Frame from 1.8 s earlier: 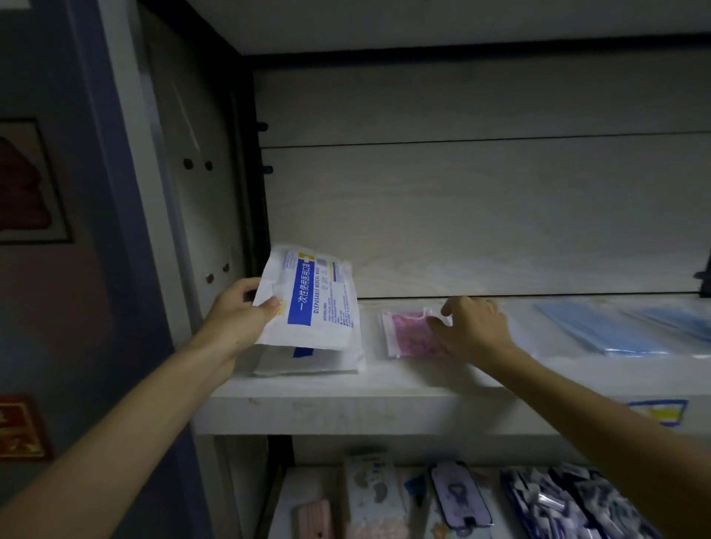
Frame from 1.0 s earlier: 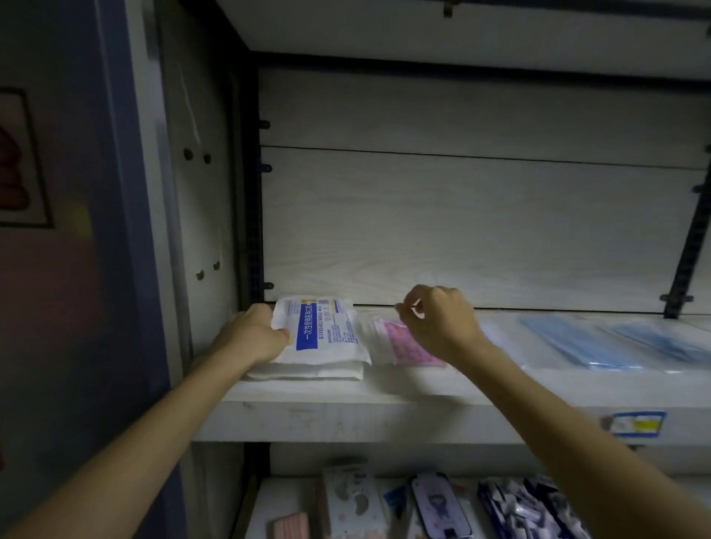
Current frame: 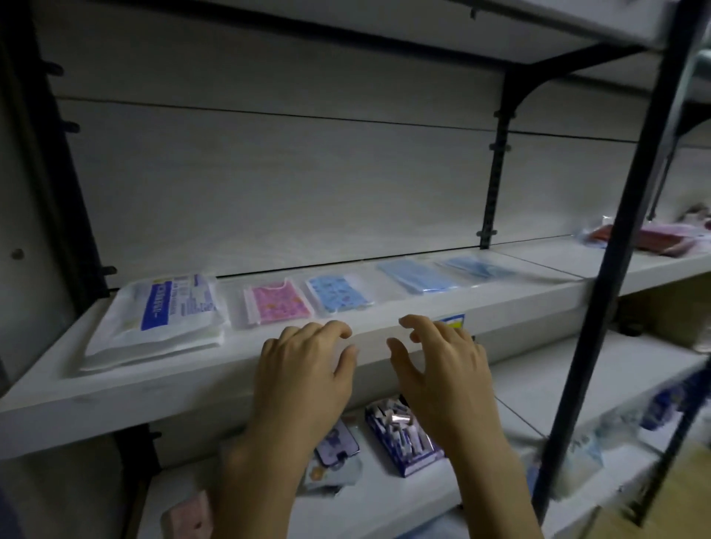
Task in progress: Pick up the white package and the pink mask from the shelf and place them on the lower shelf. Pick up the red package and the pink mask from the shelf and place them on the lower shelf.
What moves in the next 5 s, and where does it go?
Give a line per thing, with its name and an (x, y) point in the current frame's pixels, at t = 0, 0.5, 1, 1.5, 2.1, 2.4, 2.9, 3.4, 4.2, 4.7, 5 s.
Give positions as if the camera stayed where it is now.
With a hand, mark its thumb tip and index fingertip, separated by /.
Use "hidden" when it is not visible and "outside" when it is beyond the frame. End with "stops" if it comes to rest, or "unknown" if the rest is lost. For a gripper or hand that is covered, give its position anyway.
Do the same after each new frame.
red dipro mask packet: (639, 235) (639, 235) (639, 235) (639, 235) (639, 235) (639, 235) (639, 235) (639, 235) (664, 217) (679, 209) (680, 211)
pink patterned mask in clear bag: hidden hidden (662, 227) (662, 227) (662, 227) (662, 227) (662, 227) (662, 227) (662, 227) (673, 233) (679, 232)
left hand: (357, 334)/(353, 316) (581, 353)/(559, 332) (697, 337)/(675, 320) outside/(703, 273) outside outside outside (667, 236)/(654, 236) (687, 221)/(686, 217) (701, 216)/(702, 211) (702, 217)/(706, 212)
right hand: (391, 342)/(399, 317) (625, 364)/(624, 340) outside outside outside outside outside outside/(707, 229) (697, 222)/(686, 226) outside outside

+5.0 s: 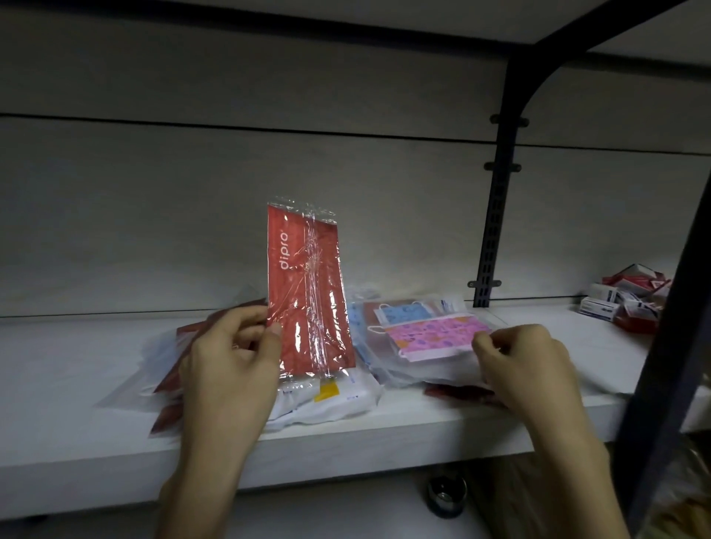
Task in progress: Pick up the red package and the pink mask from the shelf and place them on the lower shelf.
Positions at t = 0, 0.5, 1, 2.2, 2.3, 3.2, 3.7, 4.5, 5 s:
red dipro mask packet: (309, 295) (311, 294) (308, 295) outside outside outside outside outside outside
pink patterned mask in clear bag: (433, 336) (425, 335) (418, 333) (243, 335) (175, 357) (22, 354) (49, 333) outside hidden
left hand: (275, 325)/(279, 310) (278, 327)/(283, 316) (282, 331)/(284, 318) outside outside outside outside outside unknown
right hand: (484, 333)/(483, 368) (445, 334)/(449, 306) (444, 316)/(443, 311) (230, 335)/(253, 324) (145, 364)/(171, 352) outside (9, 324)/(31, 312) outside unknown

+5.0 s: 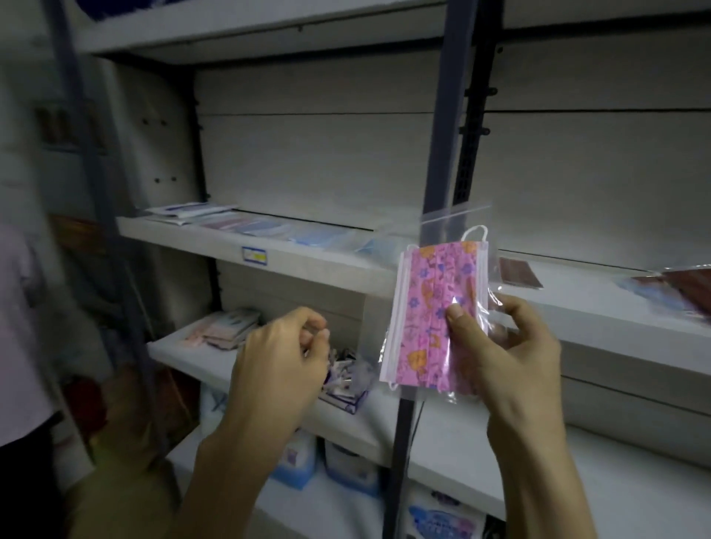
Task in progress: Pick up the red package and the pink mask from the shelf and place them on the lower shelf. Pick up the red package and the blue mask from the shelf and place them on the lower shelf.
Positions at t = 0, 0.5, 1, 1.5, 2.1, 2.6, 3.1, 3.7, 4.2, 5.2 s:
pink patterned mask in clear bag: (438, 315) (286, 273) (243, 230) (213, 208) (230, 212) (230, 220) (231, 221) (231, 221) hidden hidden
left hand: (322, 326)/(327, 322) (188, 289)/(194, 282) (170, 245)/(174, 242) (157, 214)/(160, 212) (177, 194)/(182, 193) (181, 193)/(184, 192) (185, 211)/(188, 210) (246, 232)/(247, 232) (347, 279)/(354, 284) outside
right hand: (452, 305)/(465, 299) (289, 263)/(297, 259) (242, 219)/(250, 220) (215, 198)/(218, 198) (230, 198)/(240, 200) (237, 201)/(250, 207) (222, 199)/(233, 200) (275, 225)/(288, 221) (386, 286)/(405, 282) outside

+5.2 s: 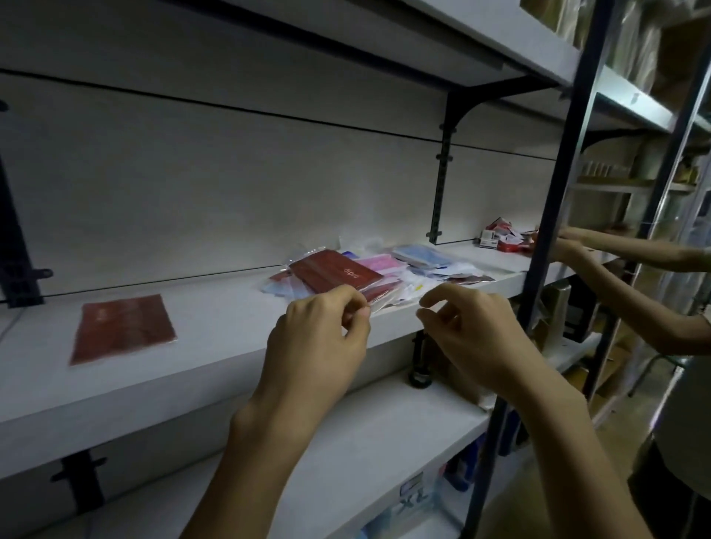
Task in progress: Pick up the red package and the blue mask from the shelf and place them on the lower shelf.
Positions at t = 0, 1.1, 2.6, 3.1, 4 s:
red dipro mask packet: hidden (431, 250) (430, 255) (433, 253) (421, 234)
blue patterned mask in clear bag: (422, 257) (422, 257) (453, 263) (462, 245) (439, 234)
left hand: (365, 311)/(367, 316) (410, 267)/(414, 271) (420, 259)/(404, 254) (416, 260)/(408, 255) (401, 258)/(402, 252)
right hand: (417, 317)/(414, 306) (463, 255)/(462, 254) (465, 259)/(467, 257) (475, 246)/(479, 247) (461, 241)/(463, 238)

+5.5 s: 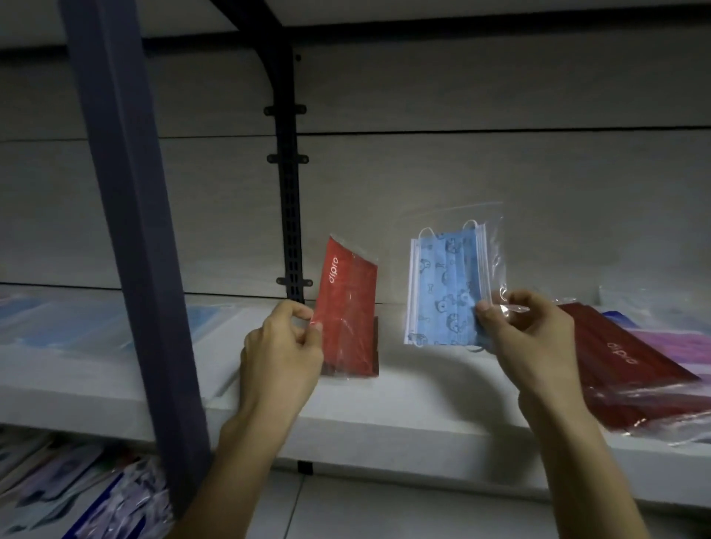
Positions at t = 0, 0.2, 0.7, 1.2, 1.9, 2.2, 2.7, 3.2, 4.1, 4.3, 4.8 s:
red dipro mask packet: (347, 309) (350, 328) (354, 345) (362, 338) stops
blue patterned mask in clear bag: (448, 287) (436, 287) (435, 283) (406, 314) (55, 397) outside (49, 305) (103, 301) (169, 326) stops
left hand: (318, 319)/(315, 313) (323, 322)/(320, 316) (334, 323)/(325, 310) (283, 362)/(286, 348) outside outside outside outside (4, 301)/(12, 304) outside outside
right hand: (474, 300)/(485, 302) (461, 298)/(468, 296) (459, 291)/(468, 291) (443, 334)/(456, 331) (12, 493)/(32, 484) outside (24, 318)/(27, 315) (76, 302)/(93, 297) (149, 301)/(177, 299) (90, 292)/(122, 290) outside

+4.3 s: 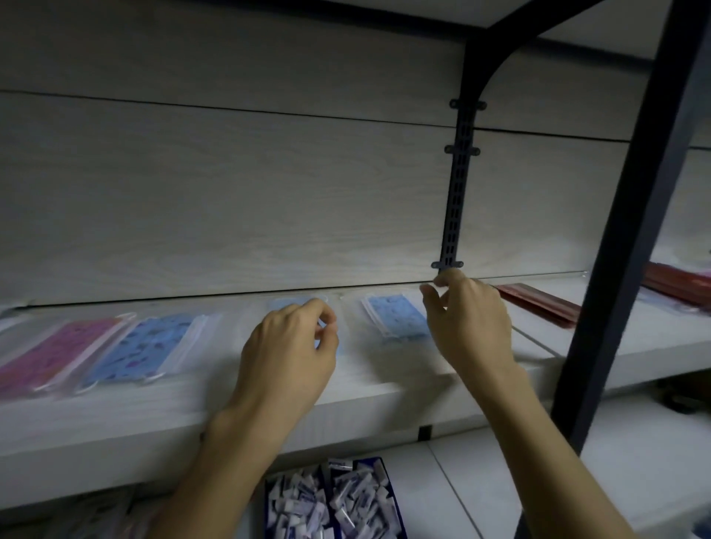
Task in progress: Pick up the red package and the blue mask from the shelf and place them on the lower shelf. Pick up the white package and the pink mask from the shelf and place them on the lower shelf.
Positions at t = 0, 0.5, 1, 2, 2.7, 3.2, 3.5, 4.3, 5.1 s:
left hand: (329, 316)/(334, 319) (456, 362)/(459, 367) outside/(696, 436) outside outside outside outside outside outside
right hand: (425, 281)/(437, 277) (559, 343)/(566, 328) outside outside outside outside outside outside outside

